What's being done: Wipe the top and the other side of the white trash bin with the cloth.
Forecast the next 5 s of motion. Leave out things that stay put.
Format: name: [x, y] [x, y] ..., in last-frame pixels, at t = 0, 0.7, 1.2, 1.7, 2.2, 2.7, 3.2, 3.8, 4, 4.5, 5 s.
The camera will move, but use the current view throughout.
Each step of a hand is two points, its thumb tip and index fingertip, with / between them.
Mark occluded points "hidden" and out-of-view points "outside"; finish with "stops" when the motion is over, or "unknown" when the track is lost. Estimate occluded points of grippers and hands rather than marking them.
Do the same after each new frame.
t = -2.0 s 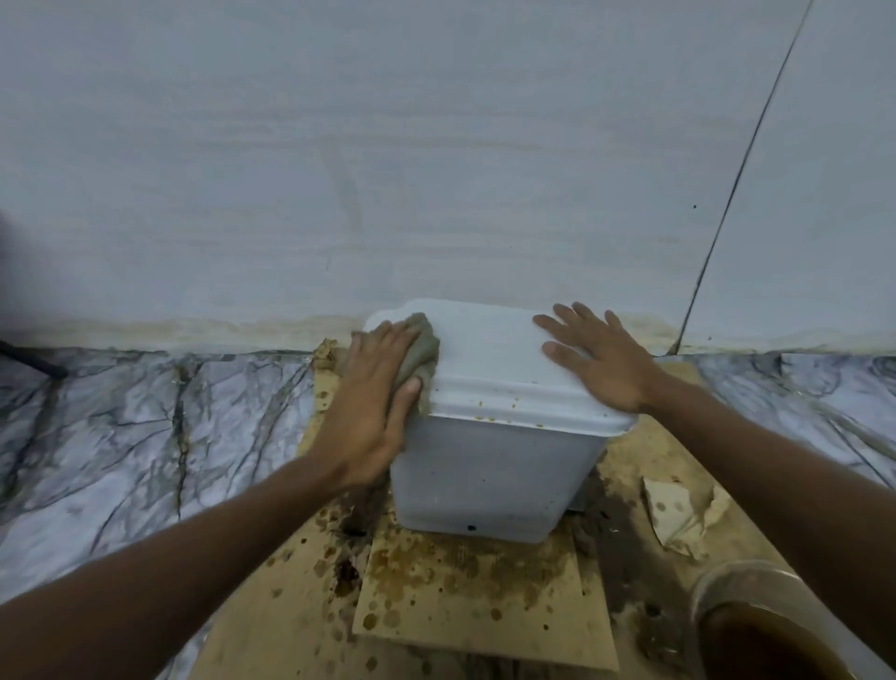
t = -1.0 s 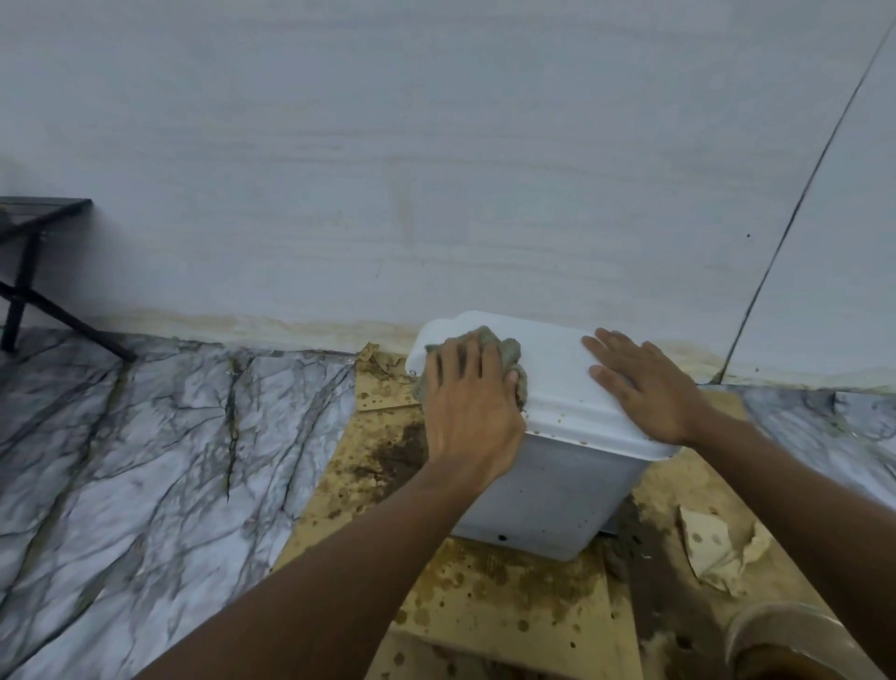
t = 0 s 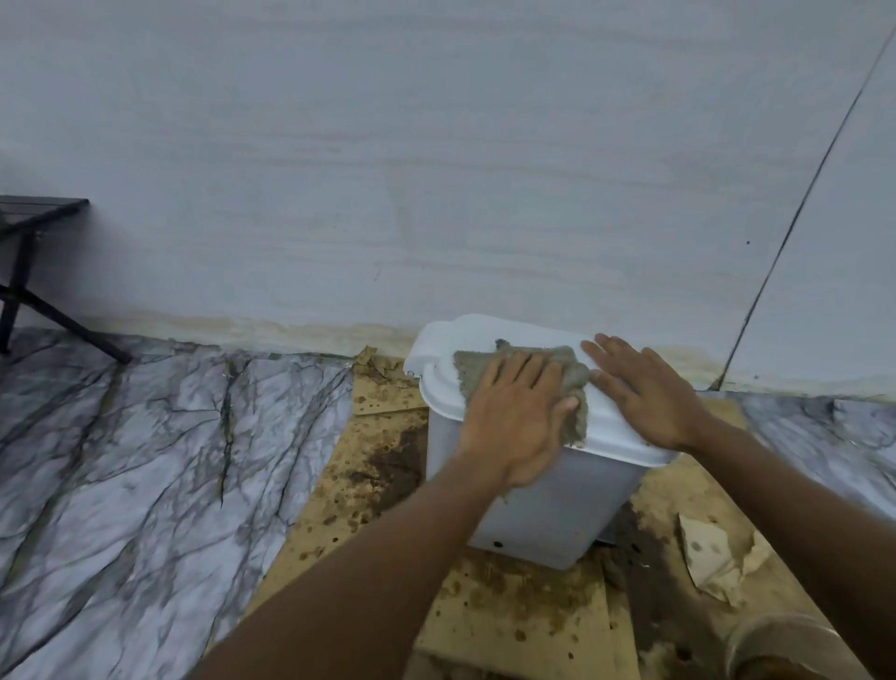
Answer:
grey-green cloth: [524, 388] [482, 378] [476, 376] [525, 393] [481, 378] [478, 373] [471, 366] [493, 379] [471, 375] [535, 363] [535, 359]
left hand: [566, 388]/[556, 356] [521, 376]/[506, 350] [513, 371]/[500, 345] [564, 402]/[552, 374] [515, 350]/[499, 329] [503, 368]/[479, 353] [495, 355]/[481, 343] [524, 391]/[515, 354] [498, 390]/[490, 350] [570, 375]/[567, 338] [576, 373]/[559, 337]
right hand: [592, 368]/[586, 341] [598, 371]/[588, 340] [593, 370]/[584, 339] [596, 372]/[588, 342] [590, 370]/[584, 341] [596, 372]/[585, 340] [592, 369]/[585, 339] [587, 379]/[583, 340] [587, 387]/[578, 346] [611, 354]/[592, 333] [600, 343]/[583, 326]

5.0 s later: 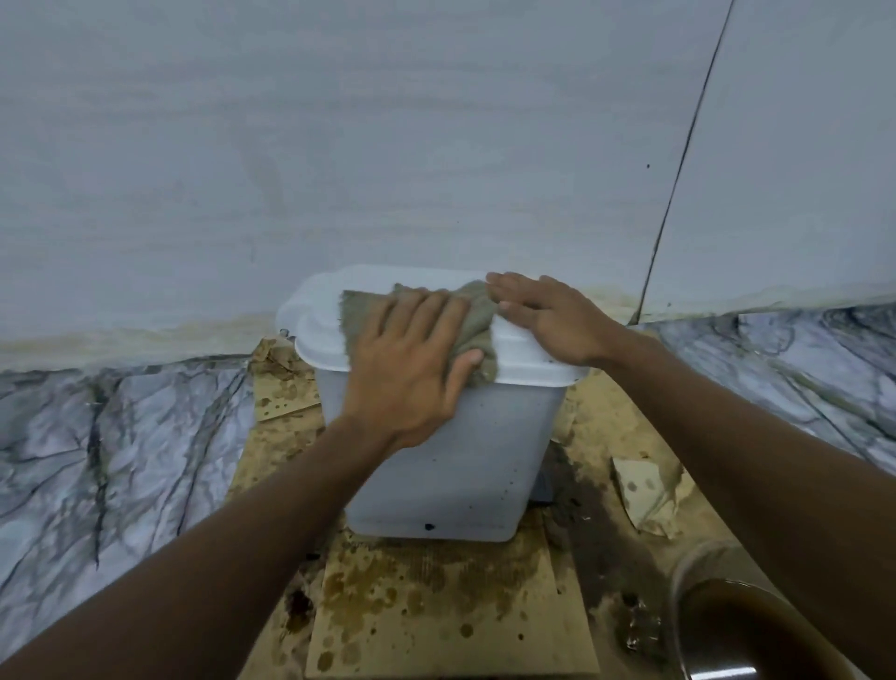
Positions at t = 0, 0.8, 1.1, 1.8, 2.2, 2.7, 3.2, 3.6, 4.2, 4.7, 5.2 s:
grey-green cloth: [423, 332] [436, 330] [377, 320] [398, 321] [454, 347] [434, 355] [530, 349] [416, 345] [473, 353] [412, 356] [555, 359]
left hand: [472, 343]/[450, 300] [462, 340]/[474, 302] [409, 331]/[411, 288] [458, 335]/[429, 292] [433, 271]/[431, 266] [342, 307]/[353, 295] [347, 307]/[350, 294] [340, 312]/[350, 296] [336, 312]/[352, 290] [312, 315]/[350, 298] [361, 294]/[353, 310]
right hand: [500, 300]/[481, 282] [509, 304]/[491, 281] [505, 302]/[479, 285] [516, 299]/[487, 287] [510, 300]/[493, 282] [382, 382]/[385, 313] [504, 346]/[512, 310] [345, 352]/[368, 299] [399, 354]/[425, 311] [345, 359]/[361, 310] [567, 322]/[565, 303]

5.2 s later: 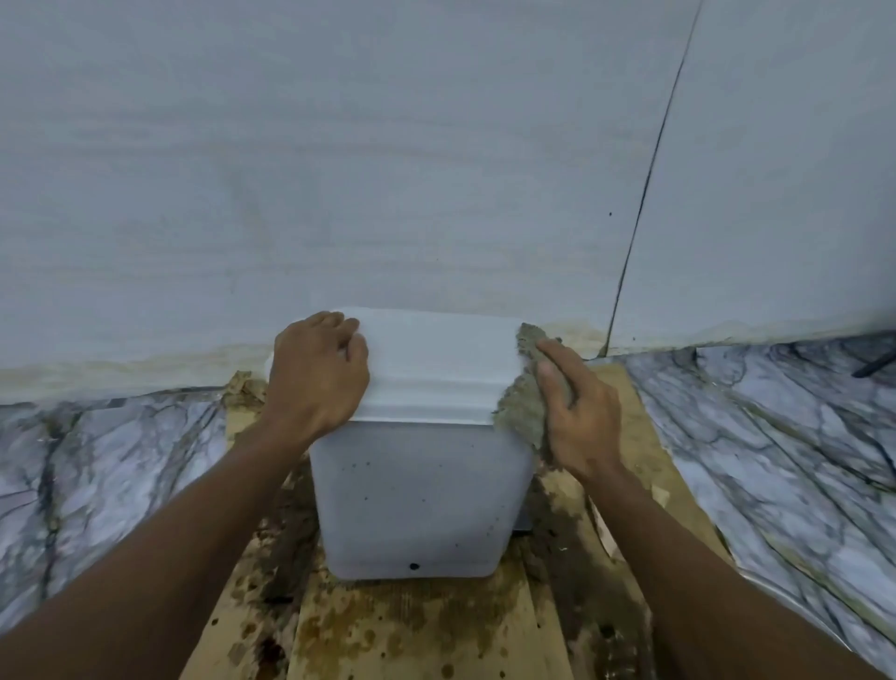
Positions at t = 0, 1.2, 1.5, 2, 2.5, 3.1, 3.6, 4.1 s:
grey-green cloth: [532, 393] [439, 359] [429, 359] [452, 345] [426, 333] [418, 357] [378, 388] [365, 380]
white pedal trash bin: [417, 439] [417, 429] [416, 428] [422, 421] [416, 417] [425, 419] [422, 415] [419, 415]
left hand: [349, 330]/[339, 345] [341, 294]/[353, 316] [351, 301]/[351, 304] [433, 282]/[421, 267] [439, 306]/[431, 297] [461, 364]/[450, 312] [415, 376]/[378, 334] [394, 373]/[356, 329]
right hand: [543, 359]/[540, 340] [381, 351]/[393, 329] [421, 322]/[417, 286] [480, 311]/[475, 295] [489, 337]/[487, 294] [489, 338]/[489, 298] [481, 331]/[482, 296] [482, 332]/[482, 295]

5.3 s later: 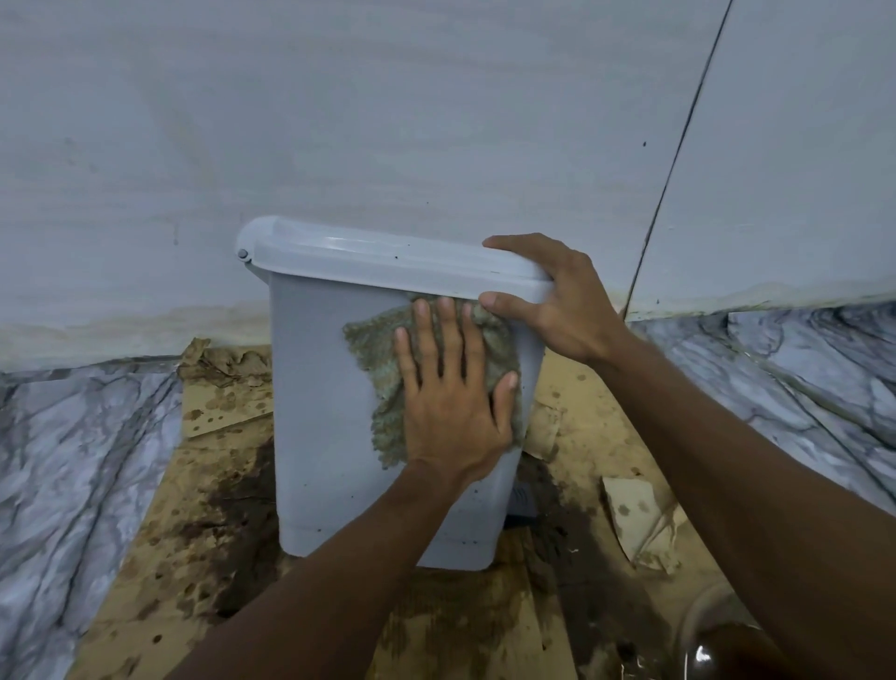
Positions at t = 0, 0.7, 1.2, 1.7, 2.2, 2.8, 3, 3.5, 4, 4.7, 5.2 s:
grey-green cloth: [431, 379] [445, 496] [440, 423] [330, 376] [415, 473] [412, 496] [348, 463] [453, 469] [457, 463] [345, 369] [340, 279]
white pedal trash bin: [398, 393] [403, 392] [400, 392] [403, 393] [404, 384] [399, 385] [398, 388] [405, 388] [402, 387] [404, 399] [396, 418]
left hand: [505, 364]/[458, 306] [496, 546]/[519, 493] [501, 438]/[499, 376] [376, 387]/[352, 321] [468, 464]/[431, 414] [436, 457]/[369, 459] [377, 427]/[311, 409] [506, 487]/[488, 428] [513, 516]/[538, 468] [374, 333]/[344, 291] [408, 223]/[414, 230]
right hand: [482, 289]/[485, 244] [485, 293]/[488, 245] [480, 288]/[486, 242] [487, 289]/[491, 245] [489, 292]/[494, 248] [483, 293]/[490, 249] [480, 291]/[485, 246] [483, 293]/[490, 249] [487, 295]/[497, 252] [490, 297]/[497, 246] [482, 335]/[502, 278]

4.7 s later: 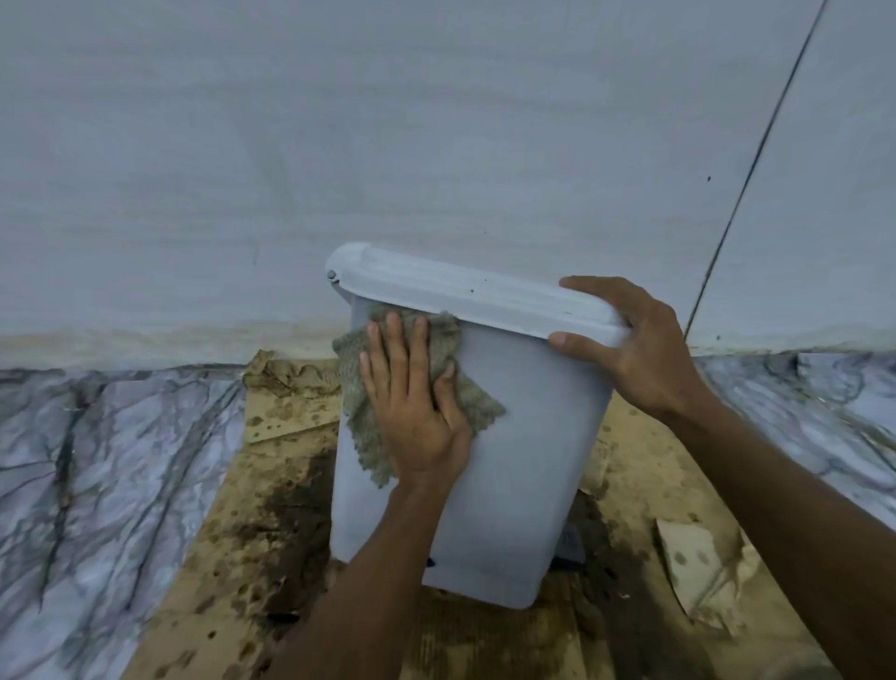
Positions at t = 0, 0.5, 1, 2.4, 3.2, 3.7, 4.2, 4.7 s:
grey-green cloth: [410, 390] [416, 306] [394, 394] [472, 413] [479, 426] [559, 436] [557, 463] [581, 457]
white pedal trash bin: [468, 423] [462, 441] [450, 494] [450, 494] [450, 494] [450, 494] [450, 494] [462, 486]
left hand: [439, 357]/[414, 317] [483, 257]/[485, 263] [445, 405]/[458, 332] [567, 438]/[552, 355] [381, 308]/[387, 338] [380, 319]/[361, 297] [363, 347]/[310, 308] [403, 348]/[356, 306]
right hand: [557, 329]/[564, 280] [549, 367]/[569, 312] [542, 482]/[551, 329] [537, 444]/[594, 303] [458, 470]/[456, 363] [549, 450]/[523, 370] [546, 490]/[525, 368] [509, 438]/[500, 324]

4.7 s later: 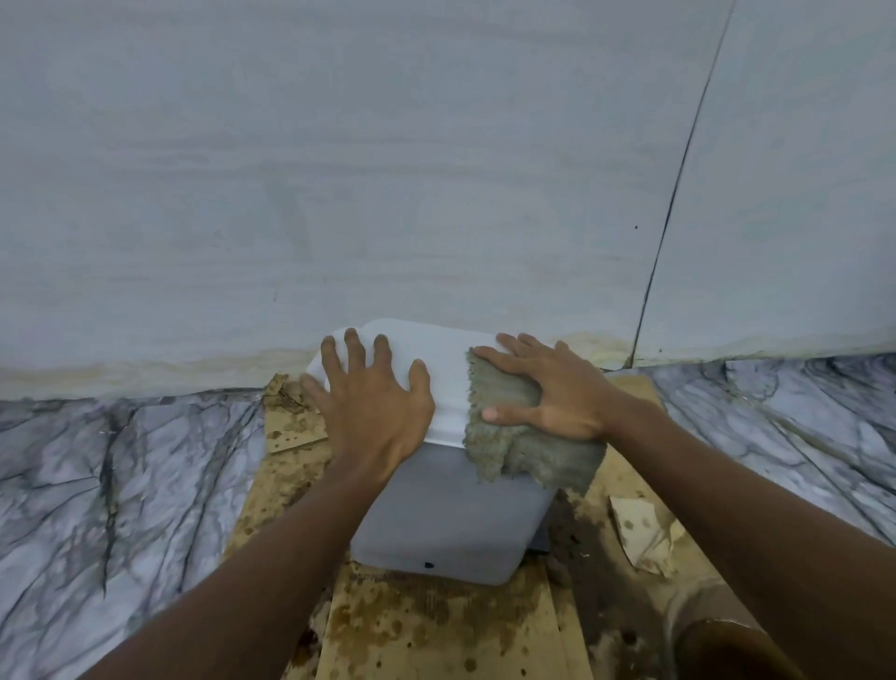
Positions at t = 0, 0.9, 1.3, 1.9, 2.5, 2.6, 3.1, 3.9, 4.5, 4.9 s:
grey-green cloth: [529, 423] [529, 432] [527, 416] [547, 494] [525, 415] [496, 398] [404, 414] [428, 387] [447, 434] [423, 434]
white pedal trash bin: [455, 451] [470, 447] [473, 437] [504, 450] [496, 434] [490, 429] [441, 441] stops
left hand: [414, 361]/[379, 334] [443, 360]/[409, 333] [449, 340]/[427, 315] [483, 369]/[461, 328] [479, 332]/[447, 300] [471, 317]/[447, 286] [409, 329]/[399, 302] [438, 369]/[434, 336] [485, 474]/[481, 412] [438, 472]/[449, 405]
right hand: [483, 411]/[477, 343] [486, 405]/[495, 344] [499, 378]/[507, 336] [526, 453]/[554, 379] [518, 371]/[530, 333] [501, 349]/[520, 322] [414, 388]/[456, 345] [434, 397]/[443, 334] [501, 387]/[485, 353] [489, 384]/[474, 354]

